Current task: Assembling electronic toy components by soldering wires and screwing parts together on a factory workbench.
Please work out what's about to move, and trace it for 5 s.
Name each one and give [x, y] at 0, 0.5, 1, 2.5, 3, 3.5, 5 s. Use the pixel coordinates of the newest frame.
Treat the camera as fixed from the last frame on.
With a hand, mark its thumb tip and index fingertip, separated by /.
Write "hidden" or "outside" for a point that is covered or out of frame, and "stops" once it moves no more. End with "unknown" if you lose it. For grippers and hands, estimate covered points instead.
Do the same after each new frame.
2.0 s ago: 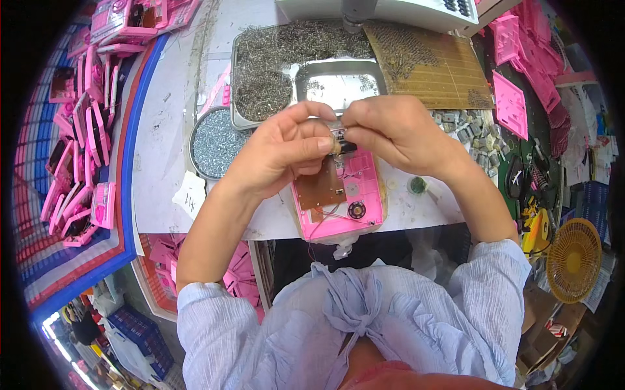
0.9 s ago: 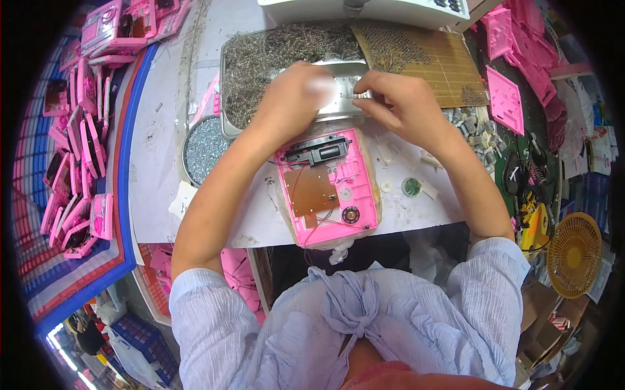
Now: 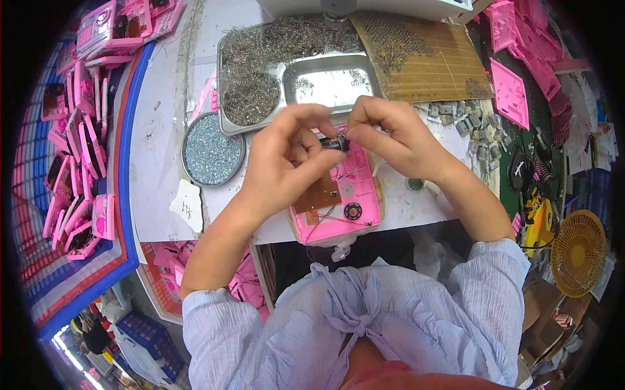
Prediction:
tangled clump of small metal springs: [342, 139] hidden hidden hidden [327, 78] [321, 96] [320, 89]
left hand: [333, 140]/[326, 143] [319, 85]/[302, 95] [321, 51]/[311, 48] [303, 84]/[304, 75] [323, 76]/[315, 74] [323, 82]/[321, 87] [323, 83]/[320, 81]
right hand: [347, 140]/[355, 134] [347, 91]/[339, 71] [368, 85]/[369, 72] [369, 88]/[372, 82] [340, 81]/[344, 78] [338, 77]/[340, 63] [316, 76]/[332, 91]

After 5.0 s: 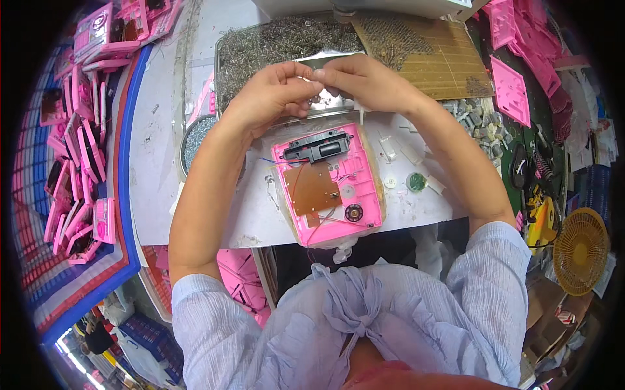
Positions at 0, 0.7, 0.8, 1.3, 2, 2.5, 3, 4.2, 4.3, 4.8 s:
white plastic plunger piece: hidden [377, 105] [365, 115] hidden hidden [351, 96] hidden hidden [373, 118] [352, 112]
tangled clump of small metal springs: [317, 90] [319, 99] [318, 94] [310, 103] [305, 100] [307, 90] [306, 80] [324, 85] [318, 93] [318, 83]
left hand: [320, 83]/[317, 81] [323, 90]/[322, 63] [327, 96]/[321, 61] [309, 91]/[326, 75] [299, 90]/[320, 81] [306, 79]/[304, 63] [300, 77]/[298, 66] [319, 88]/[316, 91] [323, 100]/[312, 97] [306, 85]/[315, 104]
right hand: [313, 76]/[330, 92] [327, 75]/[330, 81] [321, 80]/[328, 93] [330, 84]/[329, 75] [323, 92]/[327, 83] [317, 66]/[327, 78] [308, 88]/[322, 103] [332, 81]/[330, 82] [327, 74]/[333, 96] [327, 78]/[334, 86]

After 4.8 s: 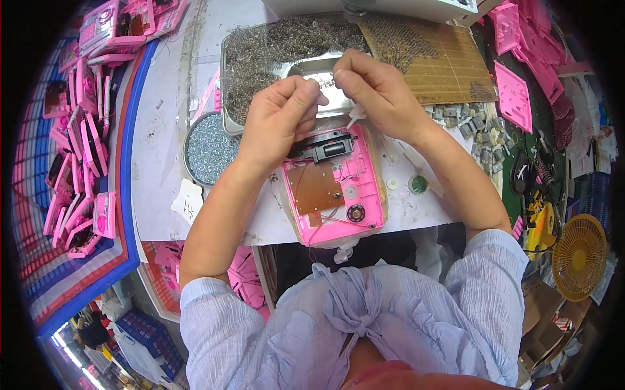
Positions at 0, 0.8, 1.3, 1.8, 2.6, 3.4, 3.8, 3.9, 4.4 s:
white plastic plunger piece: [357, 113] [363, 115] [365, 112] [366, 110] [364, 142] [358, 141] hidden hidden hidden
tangled clump of small metal springs: [325, 84] [324, 85] [330, 83] [336, 81] [305, 119] [317, 118] [310, 128] [308, 129] [307, 115]
left hand: [314, 85]/[322, 104] [316, 85]/[312, 109] [320, 89]/[307, 109] [329, 73]/[326, 101] [304, 125]/[308, 87] [308, 121]/[308, 130] [308, 102]/[304, 138] [310, 100]/[306, 133] [293, 108]/[299, 128]
right hand: [334, 79]/[340, 87] [330, 77]/[340, 97] [340, 107]/[338, 102] [340, 89]/[339, 80] [328, 118]/[331, 117] [322, 106]/[326, 127] [331, 132]/[320, 125] [328, 132]/[319, 125] [322, 125]/[322, 112]

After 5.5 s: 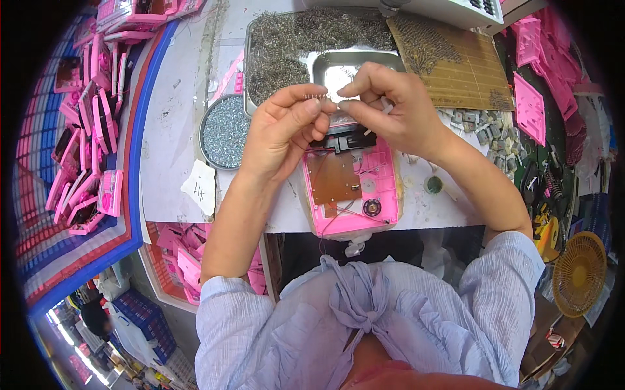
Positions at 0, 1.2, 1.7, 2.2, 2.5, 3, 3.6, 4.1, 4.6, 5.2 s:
white plastic plunger piece: [386, 104] [407, 184] [374, 254] [431, 226] [399, 186] [380, 184] [380, 183] [371, 186] stops
small grey DC motor: hidden hidden hidden hidden hidden hidden hidden hidden [481, 136] [444, 183]
left hand: [309, 97]/[318, 92] [348, 189]/[365, 188] [353, 245]/[366, 243] [391, 210]/[396, 195] [349, 195]/[350, 185] [347, 196]/[351, 191] [347, 196]/[349, 190] [346, 198]/[349, 192] [341, 200]/[343, 193] [440, 180]/[436, 171]
right hand: [345, 110]/[348, 97] [365, 173]/[367, 153] [380, 258]/[372, 248] [430, 231]/[436, 206] [408, 196]/[409, 179] [403, 196]/[395, 182] [390, 191]/[389, 175] [387, 195]/[385, 179] [483, 145]/[489, 135] [449, 187]/[458, 182]

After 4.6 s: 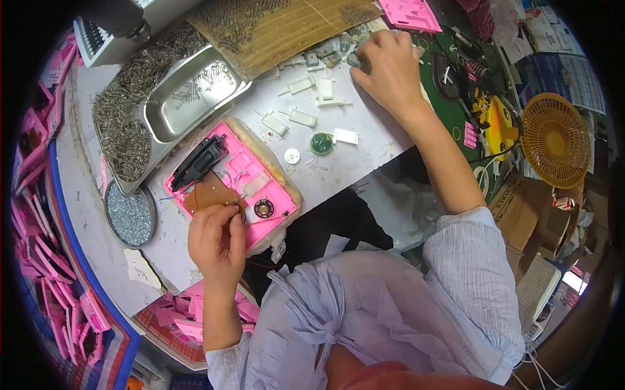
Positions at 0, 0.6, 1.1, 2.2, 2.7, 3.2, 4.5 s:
small grey DC motor: [354, 60] [316, 140] [294, 123] [359, 125] [346, 128] [325, 138] [266, 205]
left hand: [236, 216]/[232, 211] [309, 140]/[304, 132] [286, 136]/[290, 114] [260, 16]/[248, 14] outside [264, 189]/[262, 181] [269, 227]/[247, 212]
right hand: [362, 68]/[364, 54] [325, 140]/[330, 130] [306, 126]/[304, 109] [366, 141]/[343, 108] [350, 145]/[337, 118] [330, 144]/[314, 127] [275, 220]/[249, 193]

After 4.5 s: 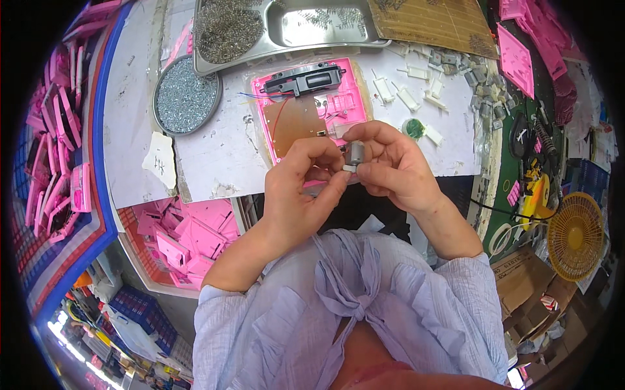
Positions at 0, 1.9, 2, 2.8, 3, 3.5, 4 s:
small grey DC motor: [355, 153] [351, 100] [355, 100] [348, 106] [345, 104] [343, 104] hidden
thin blue wire pair: [248, 95] [248, 95] [248, 95] [248, 95] [248, 95] [266, 114] [283, 133]
left hand: [341, 176]/[333, 150] [306, 136]/[298, 127] [316, 134]/[310, 123] [320, 159]/[325, 146] [321, 164]/[323, 152] [272, 115]/[259, 97] [281, 138]/[276, 129]
right hand: [357, 171]/[343, 133] [362, 109]/[354, 87] [365, 109]/[359, 87] [358, 112]/[354, 95] [355, 111]/[351, 95] [358, 101]/[355, 85] [305, 112]/[296, 106]

